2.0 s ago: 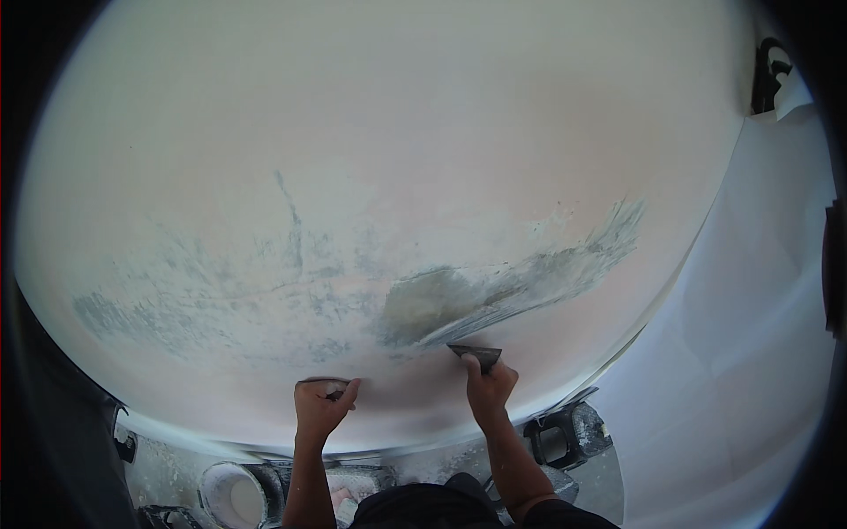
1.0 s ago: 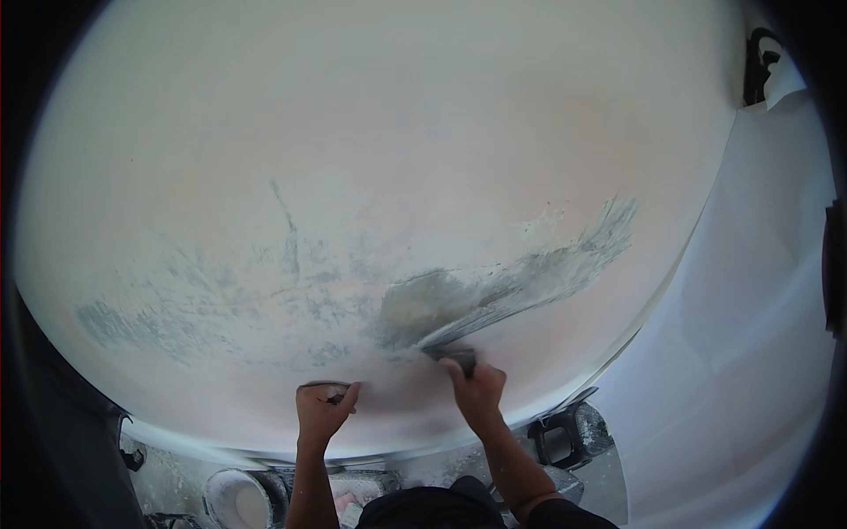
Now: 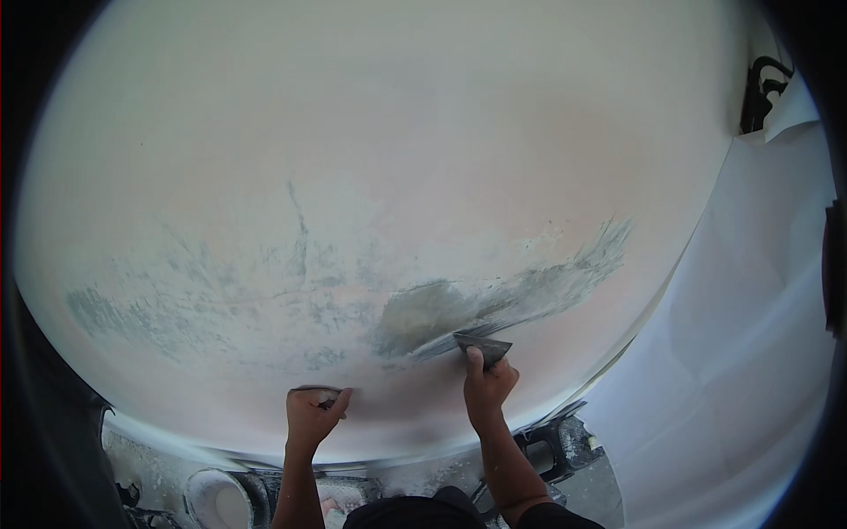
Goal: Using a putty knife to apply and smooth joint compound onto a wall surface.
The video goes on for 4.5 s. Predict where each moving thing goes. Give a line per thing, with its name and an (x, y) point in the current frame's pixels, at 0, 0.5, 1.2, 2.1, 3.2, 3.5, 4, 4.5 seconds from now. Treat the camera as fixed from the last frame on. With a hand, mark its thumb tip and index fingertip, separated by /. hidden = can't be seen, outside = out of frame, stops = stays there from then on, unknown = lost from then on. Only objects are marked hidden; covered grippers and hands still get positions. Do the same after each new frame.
metal putty knife with orange handle: (488, 352) (478, 355) (478, 357) (476, 353) (437, 370) (442, 366) (484, 351) (544, 336)
right hand: (469, 349)/(472, 351) (459, 352)/(463, 359) (455, 356)/(458, 362) (449, 356)/(456, 359) (437, 362)/(442, 363) (436, 360)/(444, 363) (480, 344)/(478, 356) (525, 335)/(518, 350)

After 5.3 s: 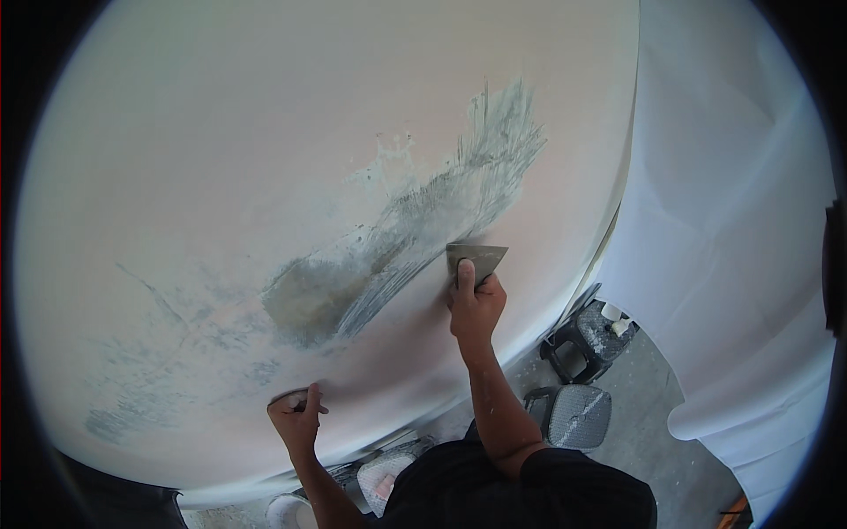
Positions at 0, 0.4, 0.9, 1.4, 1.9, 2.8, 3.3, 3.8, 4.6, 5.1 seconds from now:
metal putty knife with orange handle: (478, 263) (446, 284) (459, 282) (459, 284) (462, 280) (418, 305) (422, 310) (457, 269) (497, 247) (524, 272)
right hand: (457, 269)/(456, 289) (442, 277)/(440, 298) (447, 279)/(448, 296) (440, 285)/(441, 304) (435, 284)/(436, 305) (410, 298)/(419, 297) (413, 305)/(428, 306) (459, 260)/(467, 267) (472, 253)/(477, 261) (515, 280)/(521, 293)

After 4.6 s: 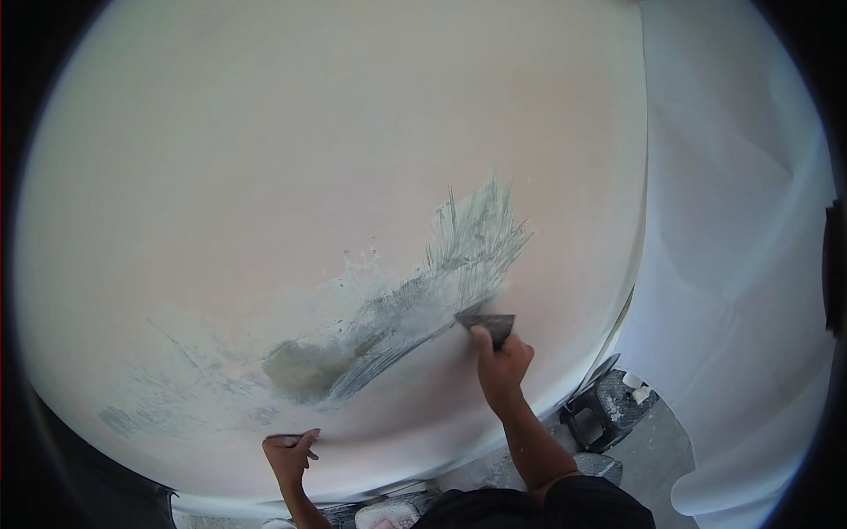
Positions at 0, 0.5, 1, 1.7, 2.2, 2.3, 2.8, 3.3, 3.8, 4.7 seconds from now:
metal putty knife with orange handle: (492, 329) (523, 351) (426, 448) (379, 462) (381, 470) (384, 471) (402, 466) (462, 378) (465, 338) (495, 333)
left hand: (314, 434)/(312, 444) (316, 433)/(315, 444) (394, 453)/(399, 455) (342, 462)/(345, 468) (347, 471)/(352, 478) (351, 473)/(356, 479) (369, 465)/(371, 469) (351, 447)/(351, 444) (305, 451)/(307, 453) (313, 430)/(318, 450)
right hand: (467, 335)/(473, 341) (512, 360)/(518, 371) (437, 457)/(436, 437) (534, 416)/(436, 441) (491, 446)/(483, 439) (479, 459)/(474, 447) (415, 492)/(406, 487) (463, 383)/(464, 407) (463, 346)/(471, 360) (488, 336)/(493, 338)

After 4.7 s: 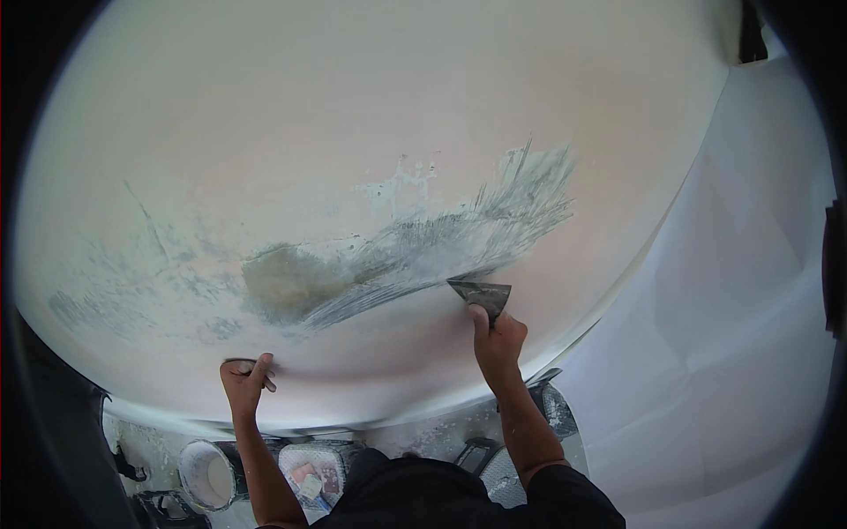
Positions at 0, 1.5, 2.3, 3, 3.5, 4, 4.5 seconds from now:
metal putty knife with orange handle: (487, 300) (441, 317) (464, 307) (418, 321) (424, 313) (431, 315) (415, 323)
left hand: (268, 355)/(267, 378) (268, 356)/(268, 378) (269, 357)/(269, 378) (277, 346)/(280, 357) (277, 308)/(258, 308) (315, 351)/(277, 297) (310, 348)/(278, 299)
right hand: (480, 302)/(483, 305) (445, 316)/(450, 329) (449, 311)/(451, 322) (422, 328)/(429, 335) (432, 320)/(442, 339) (430, 321)/(441, 332) (415, 329)/(424, 344)

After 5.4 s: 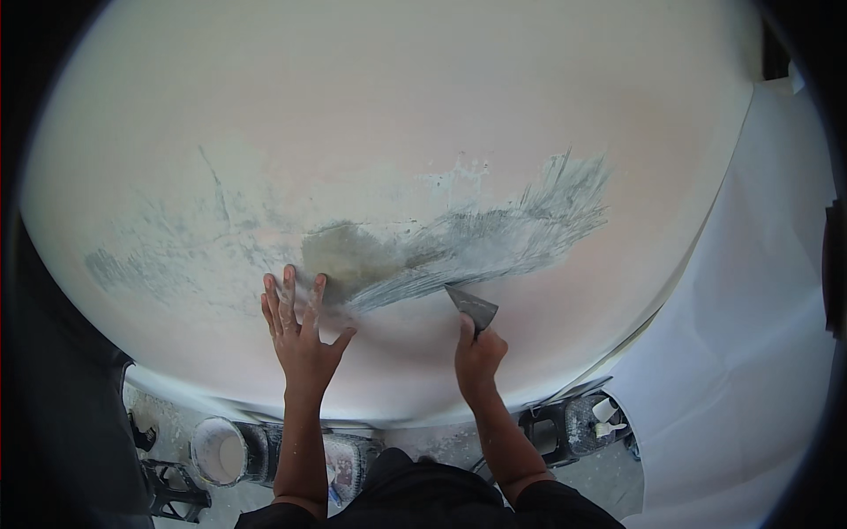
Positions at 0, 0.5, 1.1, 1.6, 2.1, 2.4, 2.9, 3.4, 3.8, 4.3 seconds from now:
metal putty knife with orange handle: (476, 312) (478, 312) (422, 328) (437, 323) (427, 327) (434, 323) (426, 325) (431, 323) (419, 325) (431, 324)
right hand: (450, 322)/(458, 326) (451, 324)/(459, 326) (433, 333)/(444, 338) (437, 329)/(450, 335) (431, 334)/(441, 339) (431, 335)/(440, 337) (431, 330)/(441, 331) (432, 334)/(440, 340) (416, 341)/(427, 346) (419, 336)/(431, 346)

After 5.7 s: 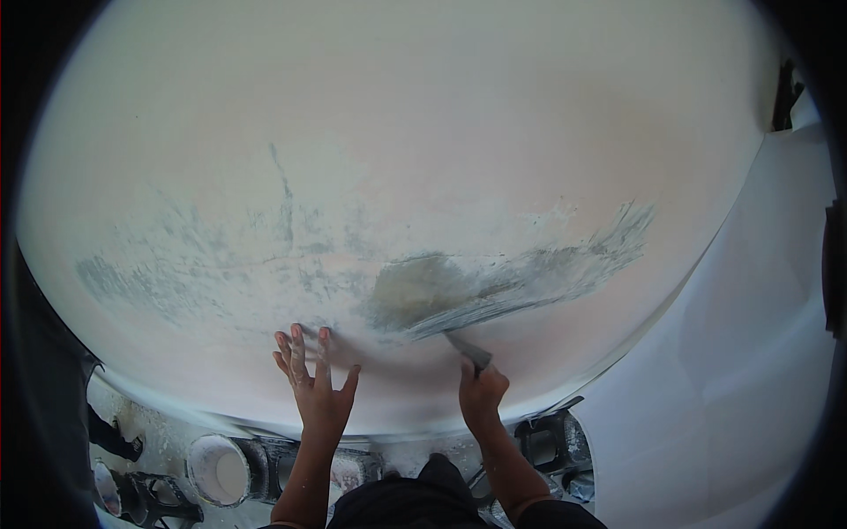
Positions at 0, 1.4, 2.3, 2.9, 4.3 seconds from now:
metal putty knife with orange handle: (474, 354) (462, 346) (479, 338) (457, 347) (493, 337)
right hand: (457, 359)/(464, 363) (443, 357)/(451, 366) (458, 346)/(464, 350) (443, 358)/(453, 364) (463, 343)/(467, 355)

